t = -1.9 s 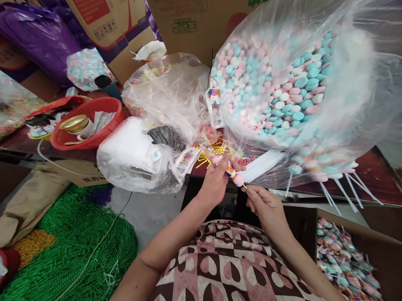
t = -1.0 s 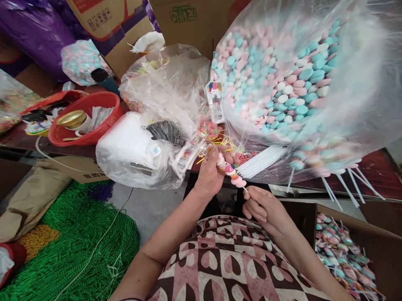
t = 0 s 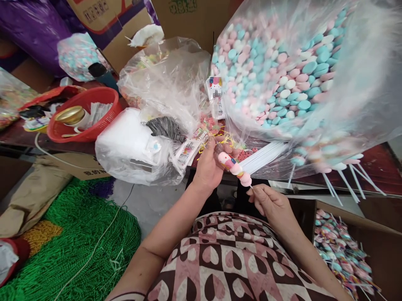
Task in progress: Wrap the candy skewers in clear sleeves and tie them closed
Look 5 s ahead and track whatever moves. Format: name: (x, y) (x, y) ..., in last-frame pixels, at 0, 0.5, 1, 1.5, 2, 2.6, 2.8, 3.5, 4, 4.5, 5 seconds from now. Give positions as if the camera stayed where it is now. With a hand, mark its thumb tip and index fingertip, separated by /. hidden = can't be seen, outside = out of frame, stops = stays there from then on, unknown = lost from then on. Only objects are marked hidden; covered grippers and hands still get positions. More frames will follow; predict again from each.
pink candy skewer in clear sleeve: (235, 169) (236, 168) (237, 166) (237, 161) (230, 167) (227, 164) (230, 166) (226, 166) (227, 168) (230, 169) (228, 164)
left hand: (212, 136)/(223, 138) (220, 139)/(230, 143) (242, 150)/(244, 161) (234, 151)/(236, 144) (221, 139)/(224, 141) (222, 140)/(225, 145) (232, 148)/(234, 153) (210, 138)/(217, 142) (217, 142)/(224, 149) (227, 148)/(230, 151) (224, 144)/(229, 152)
right hand: (254, 187)/(248, 195) (249, 188)/(245, 187) (250, 186)/(242, 182) (256, 186)/(247, 186) (255, 190)/(249, 189) (248, 190)/(244, 187) (248, 190)/(242, 191) (251, 189)/(246, 188) (247, 189)/(245, 197) (247, 190)/(241, 189) (246, 189)/(240, 189)

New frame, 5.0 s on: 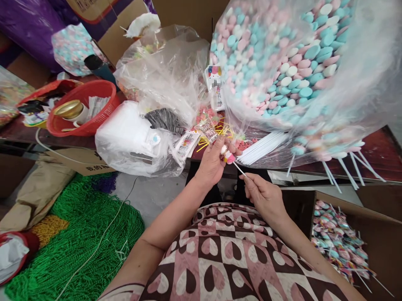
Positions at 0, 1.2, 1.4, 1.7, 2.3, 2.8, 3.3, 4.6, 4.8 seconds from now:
pink candy skewer in clear sleeve: (227, 154) (241, 134) (241, 133) (239, 134) (231, 139) (234, 136) (226, 138) (254, 153) (253, 150)
left hand: (223, 133)/(228, 142) (242, 151)/(243, 150) (241, 150)/(241, 152) (238, 151)/(239, 152) (237, 165)/(241, 167) (238, 156)/(238, 155) (242, 159)/(235, 168) (254, 172)/(243, 185) (245, 165)/(243, 171)
right hand: (245, 178)/(239, 179) (253, 172)/(245, 175) (252, 173)/(244, 175) (252, 174)/(243, 172) (245, 170)/(236, 168) (250, 168)/(244, 175) (245, 166)/(241, 173) (251, 158)/(240, 150) (238, 154)/(239, 152)

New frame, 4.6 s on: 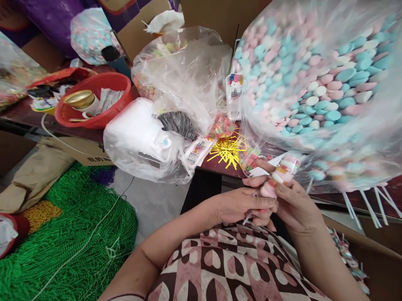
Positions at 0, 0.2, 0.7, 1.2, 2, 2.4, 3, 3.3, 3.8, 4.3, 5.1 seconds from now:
pink candy skewer in clear sleeve: (279, 176) (275, 171) (258, 156) (207, 142) (236, 140) (239, 139) (260, 148) (246, 143) (257, 143) (257, 173) (272, 196)
gold twist tie: hidden hidden hidden hidden (241, 149) (238, 158) (244, 170) (240, 161) (243, 164) (256, 175) (286, 200)
left hand: (281, 199)/(262, 209) (263, 185)/(259, 190) (245, 172)/(240, 177) (213, 150)/(216, 158) unknown
right hand: (276, 182)/(259, 168) (259, 174)/(259, 171) (242, 164)/(245, 153) (237, 148)/(238, 152) (234, 159)/(232, 160) (238, 160)/(235, 161) (244, 167)/(242, 167) (244, 161)/(243, 165) (246, 163)/(247, 168) unknown

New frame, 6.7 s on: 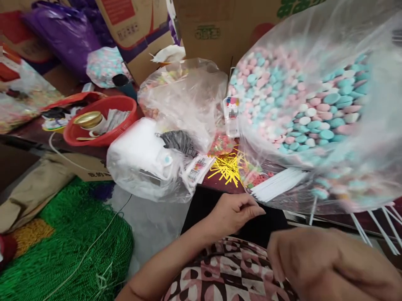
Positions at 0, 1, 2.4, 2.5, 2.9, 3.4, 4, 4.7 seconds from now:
clear printed sleeve: hidden (202, 164) (272, 199) (276, 201) (310, 214) (308, 209) (299, 193) (283, 190)
blue, pink and white candy skewer: hidden hidden hidden hidden (393, 185) (393, 185) outside (382, 245)
left hand: (264, 209)/(260, 216) (200, 161)/(200, 165) (266, 191)/(256, 202) (268, 191)/(259, 201) (297, 195)/(287, 206) (314, 193)/(290, 194) (312, 187)/(285, 191) (283, 178)/(267, 186)
right hand: (298, 280)/(291, 290) (238, 184)/(234, 180) (282, 196)/(278, 186) (286, 195)/(282, 196) (332, 205)/(329, 227) outside/(382, 215) outside outside

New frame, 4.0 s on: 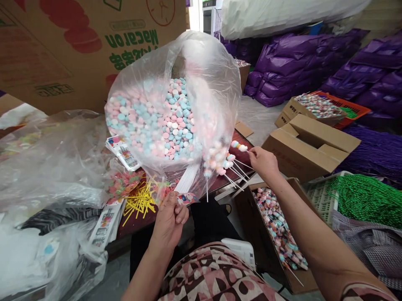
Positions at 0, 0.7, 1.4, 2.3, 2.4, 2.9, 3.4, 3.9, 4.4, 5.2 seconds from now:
clear printed sleeve: (180, 197) (170, 202) (173, 208) (172, 213) (170, 215) (171, 225) (180, 193) (156, 208) (145, 204) (138, 212)
blue, pink and white candy skewer: (239, 146) (222, 200) (207, 204) (202, 206) (202, 207) (184, 223) (186, 199) (165, 212) (153, 207) (145, 217)
left hand: (178, 191)/(176, 200) (160, 196)/(164, 206) (157, 203)/(162, 208) (153, 211)/(157, 214) (153, 212)/(157, 215) (154, 217)/(159, 219) (81, 263)/(129, 194) (149, 208)/(154, 197) (150, 213)/(155, 197) (136, 209)/(143, 204)
right hand: (249, 153)/(249, 153) (240, 207)/(239, 205) (230, 209)/(228, 205) (225, 211)/(224, 209) (224, 211)/(222, 208) (216, 215)/(213, 214) (204, 211)/(204, 212) (191, 220)/(191, 220) (182, 225)/(179, 223) (179, 229)/(178, 232)

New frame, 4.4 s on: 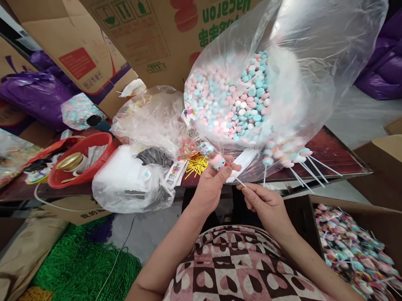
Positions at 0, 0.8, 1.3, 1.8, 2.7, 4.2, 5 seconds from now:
clear printed sleeve: (217, 161) (210, 165) (205, 170) (208, 168) (216, 157) (213, 168) (209, 170)
blue, pink and white candy skewer: (222, 165) (214, 170) (209, 173) (211, 173) (218, 163) (217, 171) (213, 174)
left hand: (229, 165)/(227, 157) (217, 158)/(217, 159) (203, 156)/(206, 151) (219, 164)/(220, 162) (223, 170)/(229, 177) (228, 179)/(233, 175) (211, 168)/(216, 167)
right hand: (244, 189)/(237, 187) (239, 191)/(233, 195) (234, 191)/(230, 193) (229, 192)/(226, 198) (225, 195)/(220, 193) (229, 187)/(226, 174) (230, 190)/(227, 176)

